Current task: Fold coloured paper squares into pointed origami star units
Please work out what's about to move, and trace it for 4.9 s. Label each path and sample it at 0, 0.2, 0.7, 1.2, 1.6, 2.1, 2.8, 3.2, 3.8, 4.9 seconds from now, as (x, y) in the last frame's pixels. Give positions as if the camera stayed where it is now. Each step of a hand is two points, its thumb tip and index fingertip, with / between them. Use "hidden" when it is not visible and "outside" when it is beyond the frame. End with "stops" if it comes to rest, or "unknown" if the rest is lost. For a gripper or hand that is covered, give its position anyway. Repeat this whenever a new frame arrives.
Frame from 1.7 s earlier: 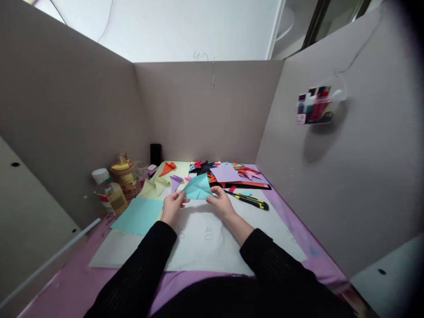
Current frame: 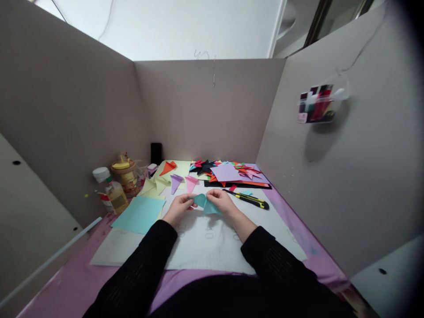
light blue folded origami unit: (205, 204) (204, 201) (199, 205) (199, 207) (200, 208) (202, 207) (199, 201) (205, 203) (208, 203) (203, 195)
left hand: (196, 200)/(199, 197) (194, 197)/(197, 192) (196, 200)/(195, 190) (198, 203)/(196, 192) (198, 203)/(197, 192) (198, 203)/(200, 200) (196, 197)/(196, 197) (200, 203)/(201, 200) (200, 210)/(202, 200) (198, 199)/(196, 194)
right hand: (206, 196)/(207, 197) (208, 196)/(207, 197) (204, 201)/(201, 203) (203, 202)/(201, 205) (204, 202)/(201, 205) (204, 202)/(201, 203) (204, 201)/(198, 198) (205, 199)/(201, 190) (216, 198)/(215, 191) (214, 190)/(213, 196)

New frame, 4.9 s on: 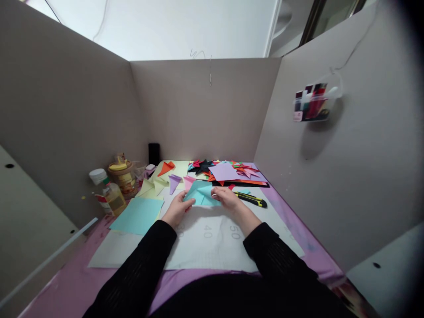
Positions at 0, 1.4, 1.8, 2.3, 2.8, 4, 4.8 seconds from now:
light blue folded origami unit: (201, 194) (203, 203) (202, 207) (201, 206) (200, 198) (198, 203) (198, 206)
left hand: (197, 199)/(195, 194) (199, 200)/(202, 199) (200, 204)/(200, 202) (199, 202)/(199, 201) (198, 199)/(198, 197) (195, 196)/(195, 199) (197, 199)/(198, 201)
right hand: (212, 190)/(211, 195) (206, 199)/(204, 202) (204, 202)/(202, 204) (204, 201)/(200, 203) stops

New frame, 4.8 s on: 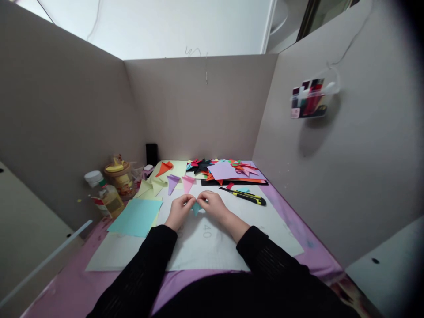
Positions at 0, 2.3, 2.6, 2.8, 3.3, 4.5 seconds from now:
light blue folded origami unit: (196, 207) (181, 196) (180, 196) (192, 209) (194, 193) (206, 188)
left hand: (195, 199)/(196, 202) (179, 191)/(176, 189) (178, 190)/(173, 186) (192, 199)/(190, 191) (196, 205)/(187, 186) (188, 199)/(185, 191)
right hand: (199, 200)/(198, 202) (196, 206)/(198, 209) (200, 201)/(201, 204) (199, 198)/(199, 200) (202, 194)/(206, 195) (208, 193)/(212, 190)

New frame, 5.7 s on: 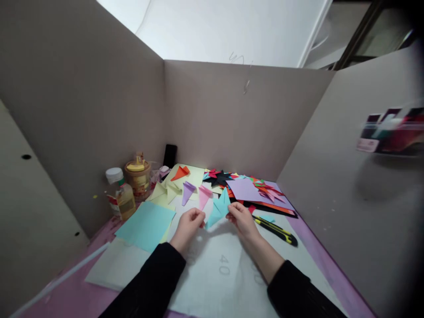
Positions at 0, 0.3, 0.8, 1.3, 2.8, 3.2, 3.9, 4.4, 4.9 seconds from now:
light blue folded origami unit: (220, 208) (210, 171) (196, 173) stops
light blue paper square: (146, 225) (146, 225) (146, 225) (148, 220) (187, 220) (201, 229) (208, 215) (214, 222) (217, 218)
left hand: (205, 214)/(204, 220) (215, 228)/(216, 234) (182, 226)/(188, 223) (170, 228)/(168, 215) (170, 218)/(161, 208) (193, 221)/(192, 214) (197, 220)/(199, 213) (202, 220)/(207, 216) (210, 227)/(202, 208)
right hand: (228, 204)/(230, 209) (217, 170)/(221, 169) (197, 179)/(198, 178) (179, 212)/(178, 211) (207, 205)/(211, 204) (227, 219)/(226, 209) (226, 223)/(226, 223) (230, 215)/(236, 221) (232, 213)/(236, 220)

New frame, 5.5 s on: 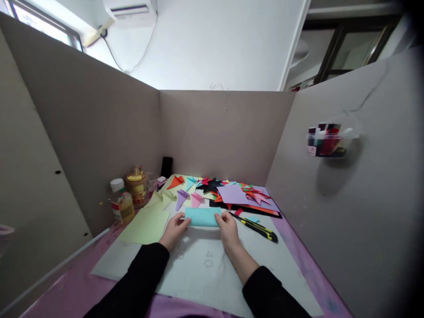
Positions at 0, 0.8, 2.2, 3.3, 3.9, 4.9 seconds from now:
right hand: (217, 214)/(221, 220) (216, 212)/(219, 218) (207, 214)/(213, 220) (213, 213)/(220, 218) (214, 214)/(218, 211) (216, 212)/(216, 214)

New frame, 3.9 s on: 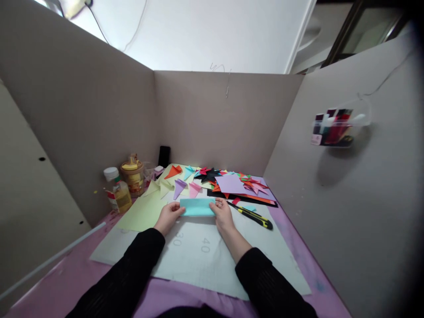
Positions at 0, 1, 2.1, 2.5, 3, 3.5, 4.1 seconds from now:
left hand: (187, 208)/(184, 210) (187, 208)/(183, 210) (187, 208)/(182, 211) (187, 209)/(182, 213) (186, 210)/(183, 213) (184, 210)/(181, 212) (181, 215)/(179, 216)
right hand: (211, 203)/(215, 201) (213, 201)/(213, 203) (213, 202)/(214, 205) (214, 202)/(215, 206) (213, 203)/(215, 207) (212, 204)/(214, 208) (211, 210)/(210, 212)

